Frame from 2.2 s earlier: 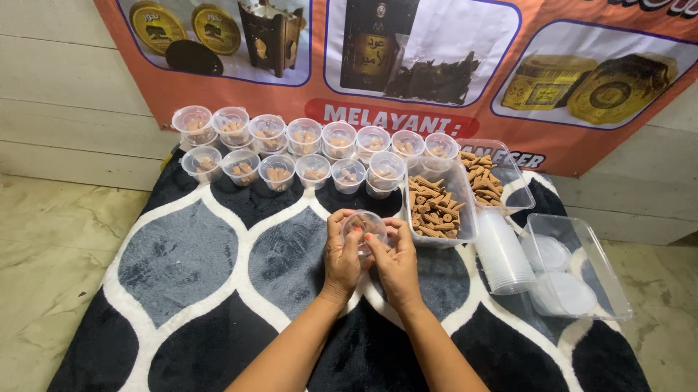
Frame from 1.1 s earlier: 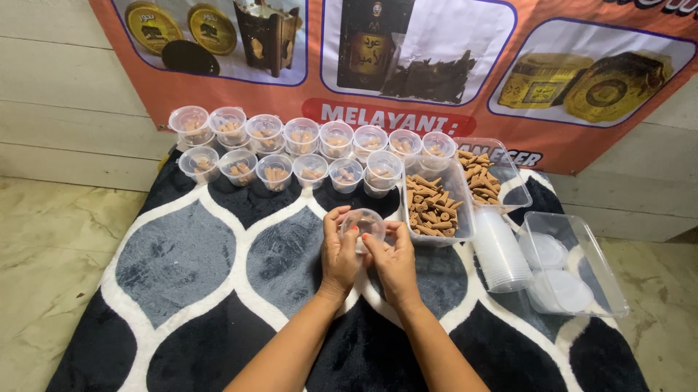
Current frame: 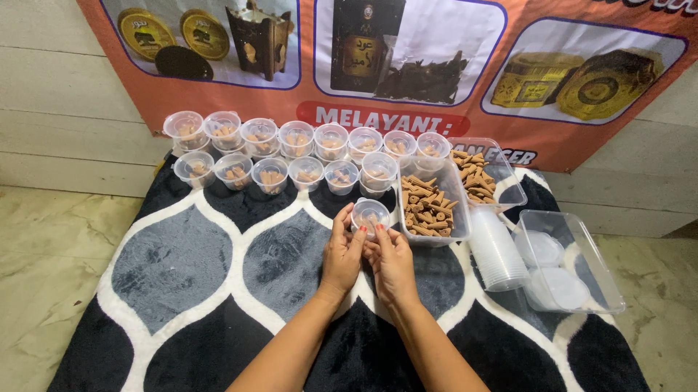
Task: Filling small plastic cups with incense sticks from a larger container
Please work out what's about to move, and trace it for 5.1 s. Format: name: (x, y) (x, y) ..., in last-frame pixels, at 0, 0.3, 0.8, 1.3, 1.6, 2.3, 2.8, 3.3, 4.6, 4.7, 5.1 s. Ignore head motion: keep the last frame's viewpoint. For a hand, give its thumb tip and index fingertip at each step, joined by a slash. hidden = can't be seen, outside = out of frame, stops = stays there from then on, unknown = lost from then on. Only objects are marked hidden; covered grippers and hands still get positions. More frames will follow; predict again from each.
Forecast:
small clear plastic cup: hidden hidden hidden hidden hidden hidden hidden hidden (516, 294) (446, 266) (384, 252)
left hand: (363, 230)/(352, 205) (371, 233)/(364, 212) (364, 233)/(365, 212) (363, 233)/(353, 211) (363, 232)/(354, 212) (363, 233)/(356, 212) (363, 233)/(357, 212) (356, 231)/(350, 210) (399, 271)/(373, 220) (415, 295)/(396, 233) (402, 269)/(381, 226)
right hand: (375, 220)/(377, 224) (377, 227)/(380, 222) (380, 228)/(383, 220) (383, 232)/(388, 225) (384, 233)/(388, 224) (384, 232)/(389, 222) (383, 232)/(387, 221) (384, 238)/(389, 228) (498, 301)/(499, 300) (447, 293)/(441, 287) (446, 231)/(438, 229)

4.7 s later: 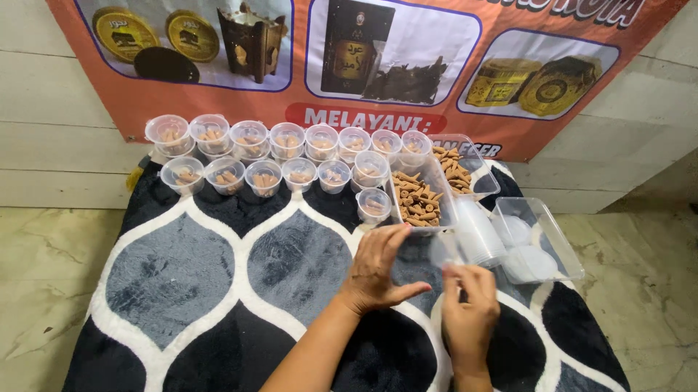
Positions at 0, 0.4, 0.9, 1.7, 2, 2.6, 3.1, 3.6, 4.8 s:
small clear plastic cup: (447, 253) (389, 245) (387, 240) (380, 239) (387, 237) (386, 237) stops
left hand: (426, 281)/(406, 226) (407, 259)/(385, 221) (404, 249)/(382, 216) (399, 255)/(379, 217) (406, 249)/(380, 214) stops
right hand: (450, 276)/(445, 272) (439, 222)/(432, 220) (436, 204)/(425, 212) (382, 246)/(387, 256) (425, 212)/(420, 222) (419, 211)/(421, 213) (400, 227)/(400, 229) (393, 232)/(394, 233) (417, 206)/(419, 202)

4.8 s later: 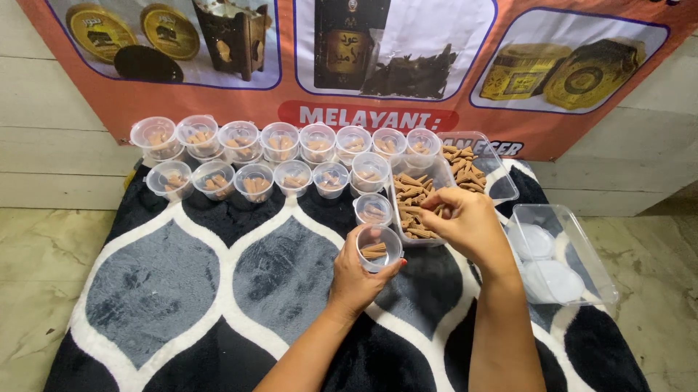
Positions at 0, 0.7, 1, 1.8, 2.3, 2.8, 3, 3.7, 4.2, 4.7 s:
round clear plastic lid: hidden hidden hidden hidden hidden hidden hidden hidden (554, 279) (574, 256)
right hand: (417, 218)/(421, 212) (390, 241)/(385, 243) (421, 220)/(417, 224) (402, 219)/(392, 210) (382, 247)/(379, 247) (411, 212)/(409, 208) (402, 212)/(405, 207) (441, 226)/(431, 219) (554, 277)/(564, 262) (580, 244)/(582, 245)

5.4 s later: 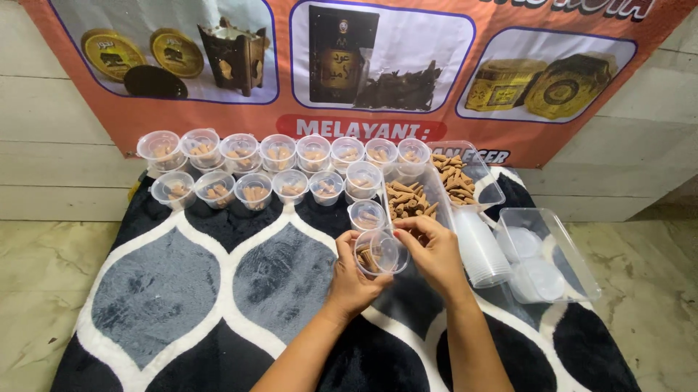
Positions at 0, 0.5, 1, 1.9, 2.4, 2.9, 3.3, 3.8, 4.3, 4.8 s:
small clear plastic cup: (374, 255) (382, 262) (379, 273) (360, 260) (359, 262) (362, 258) (363, 257) (347, 250) (363, 243) (364, 243)
round clear plastic lid: (384, 250) (385, 258) (380, 269) (360, 253) (359, 254) (361, 252) (363, 252) (346, 245) (362, 238) (365, 240)
left hand: (394, 275)/(361, 235) (389, 280)/(382, 238) (370, 257)/(384, 243) (348, 252)/(357, 241) (348, 249)/(353, 243) (347, 248)/(347, 239) (344, 251)/(349, 247) (326, 233)/(333, 241) (339, 247)/(343, 239) (337, 233)/(346, 235)
right hand: (394, 233)/(390, 227) (392, 238)/(383, 234) (379, 249)/(372, 246) (376, 250)/(361, 233) (374, 249)/(359, 234) (384, 244)/(369, 235) (389, 244)/(371, 237) (361, 244)/(357, 242) (382, 242)/(378, 243) (364, 243)/(369, 228)

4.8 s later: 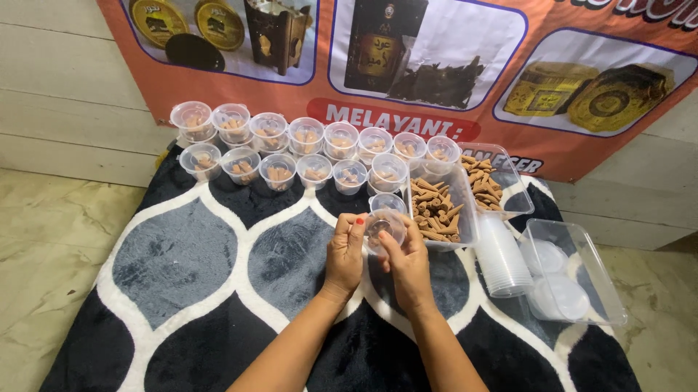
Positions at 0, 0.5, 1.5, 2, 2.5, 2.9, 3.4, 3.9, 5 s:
small clear plastic cup: (383, 232) (369, 234) (365, 228) (369, 228) stops
round clear plastic lid: (384, 229) (370, 231) (365, 224) (369, 224) (375, 225) (370, 228) (373, 225) (368, 225) (374, 225)
left hand: (357, 218)/(366, 222) (344, 225)/(356, 223) (354, 228)/(349, 217) (362, 234)/(352, 213) (363, 237)/(355, 214) (355, 231)/(354, 211) (360, 235)/(353, 219) stops
right hand: (383, 232)/(390, 217) (374, 236)/(387, 231) (390, 234)/(389, 233) (374, 237)/(387, 218) (382, 232)/(388, 216) (377, 236)/(385, 222) (382, 232)/(389, 221) (378, 235)/(386, 225) (384, 230)/(389, 230)

